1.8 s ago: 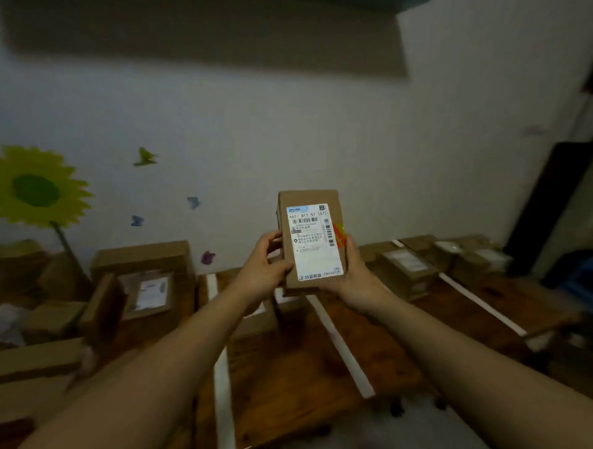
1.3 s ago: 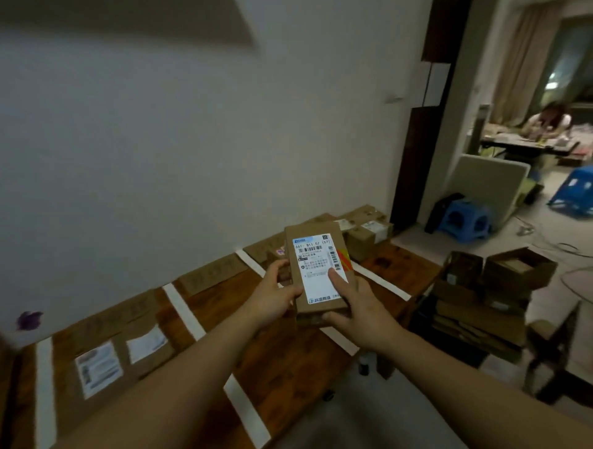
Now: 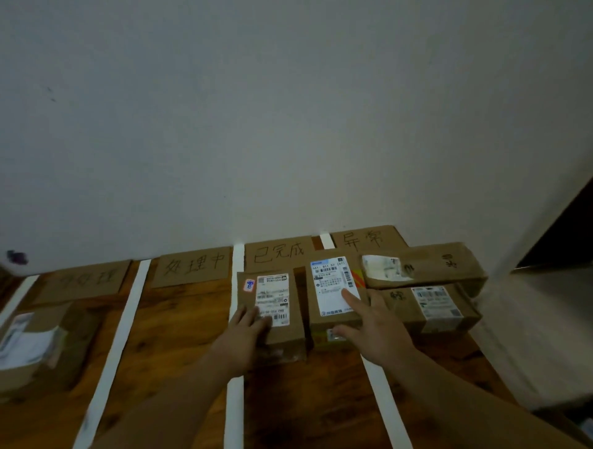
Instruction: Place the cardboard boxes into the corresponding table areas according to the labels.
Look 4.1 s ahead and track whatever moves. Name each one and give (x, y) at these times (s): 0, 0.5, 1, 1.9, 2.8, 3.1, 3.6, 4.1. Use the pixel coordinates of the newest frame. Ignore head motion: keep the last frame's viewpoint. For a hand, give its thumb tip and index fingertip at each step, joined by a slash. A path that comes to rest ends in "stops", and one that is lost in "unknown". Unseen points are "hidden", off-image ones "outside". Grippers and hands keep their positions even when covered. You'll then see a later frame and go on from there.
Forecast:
box with blue-topped label and orange stripe: (335, 292) (322, 302) stops
box with white label and blue scribble: outside outside outside outside outside outside outside (6, 370)
left hand: (274, 348)/(272, 310) (273, 346)/(269, 309) (65, 370)/(57, 322) outside outside outside outside outside
right hand: (330, 325)/(343, 284) (321, 339)/(326, 299) (128, 340)/(154, 300) outside outside outside outside outside

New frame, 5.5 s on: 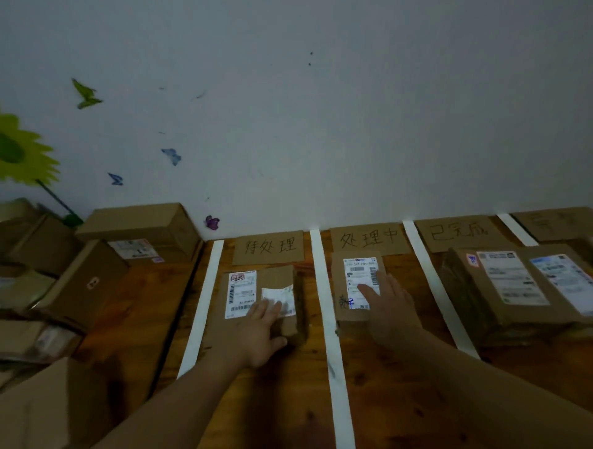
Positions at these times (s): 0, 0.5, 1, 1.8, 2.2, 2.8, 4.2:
box with white label and blue scribble: (359, 289) (376, 276) stops
flat box with barcode label: (82, 282) (82, 282) (82, 282) (80, 276) (34, 247) outside outside
left hand: (287, 335)/(280, 295) (36, 409)/(24, 362) outside (22, 304)/(25, 287) outside outside outside/(125, 429)
right hand: (352, 315)/(358, 278) (98, 382)/(113, 345) outside/(0, 349) (42, 296)/(42, 295) outside/(14, 248) outside outside

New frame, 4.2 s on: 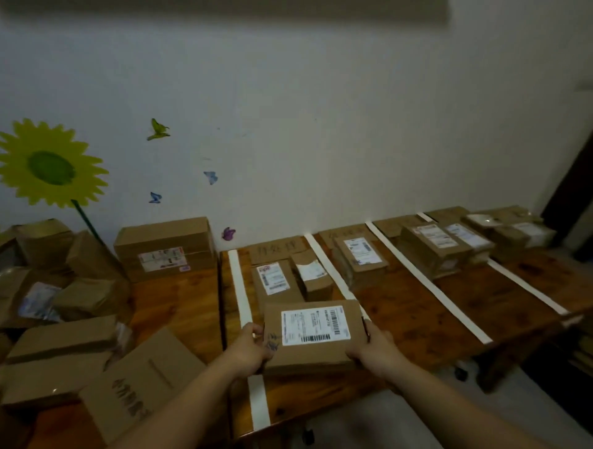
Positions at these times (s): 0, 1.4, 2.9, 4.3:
small box wrapped in clear tape: (91, 299) (91, 299) (92, 300) (160, 305)
left hand: (273, 350)/(266, 331) (182, 360)/(159, 334) (79, 286)/(77, 289) (151, 326)/(133, 281)
right hand: (342, 342)/(347, 316) (249, 340)/(248, 323) (99, 295)/(111, 290) (193, 304)/(206, 285)

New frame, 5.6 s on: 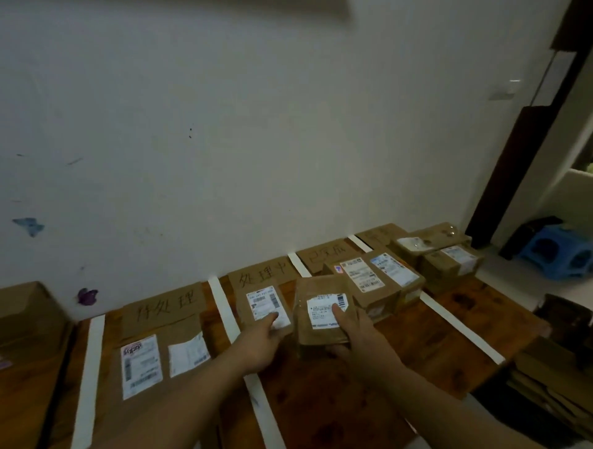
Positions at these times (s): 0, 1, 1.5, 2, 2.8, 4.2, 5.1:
small box wrapped in clear tape: (324, 312) (307, 298) stops
left hand: (283, 325)/(279, 305) (277, 337)/(269, 304) outside/(9, 439) outside outside outside outside
right hand: (326, 341)/(333, 298) (313, 316)/(302, 287) (123, 392)/(121, 357) outside outside outside outside

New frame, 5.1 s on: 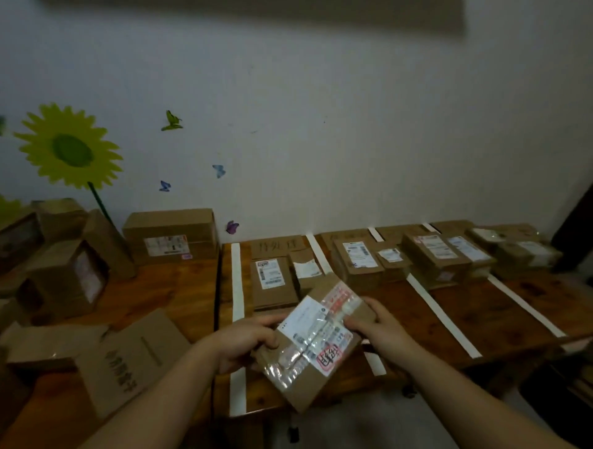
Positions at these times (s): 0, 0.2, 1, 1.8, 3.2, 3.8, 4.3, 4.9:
box with red-white tape and red stamp: (313, 340) (315, 350) (299, 365) hidden hidden hidden (294, 367) (294, 367)
crumpled box with yellowish label: (54, 343) (54, 343) (54, 343) (54, 343) (13, 283) (2, 296) (152, 309) (240, 354)
left hand: (278, 344)/(296, 316) (282, 327)/(277, 331) (275, 354)/(259, 331) outside (13, 282)/(17, 280) outside (126, 309)/(115, 270) (224, 347)/(219, 306)
right hand: (341, 319)/(349, 296) (349, 339)/(352, 338) (314, 363)/(331, 329) (65, 364)/(91, 326) (26, 283)/(46, 264) (71, 326)/(86, 259) (174, 304)/(207, 267) (251, 350)/(270, 305)

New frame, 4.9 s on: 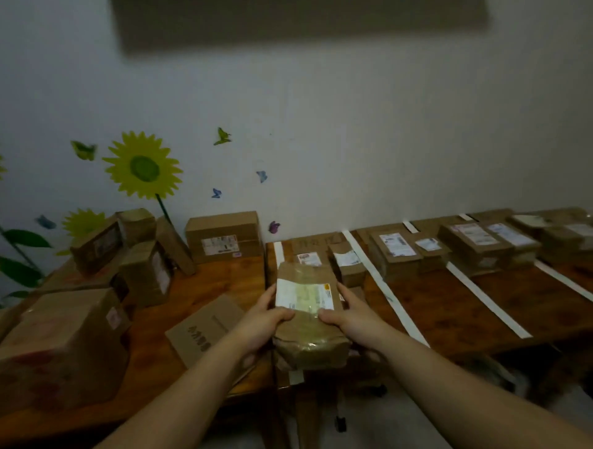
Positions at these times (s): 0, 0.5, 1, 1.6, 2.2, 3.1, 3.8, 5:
crumpled box with yellowish label: (309, 313) (401, 296) (391, 295) (343, 277) (347, 287) (308, 298) stops
box with red printing: (57, 356) (57, 356) (57, 356) (57, 356) (57, 356) (57, 356) (99, 353) (174, 315)
left hand: (293, 310)/(284, 280) (355, 330)/(345, 305) (359, 322)/(346, 310) (310, 282)/(298, 285) (320, 300)/(306, 296) (23, 344)/outside (29, 329)/(42, 344) (64, 362)/(76, 316)
right hand: (316, 311)/(326, 279) (410, 300)/(413, 279) (399, 301)/(397, 282) (360, 279)/(361, 278) (364, 292)/(371, 284) (123, 309)/(136, 293) (79, 305)/(96, 301) (135, 315)/(202, 251)

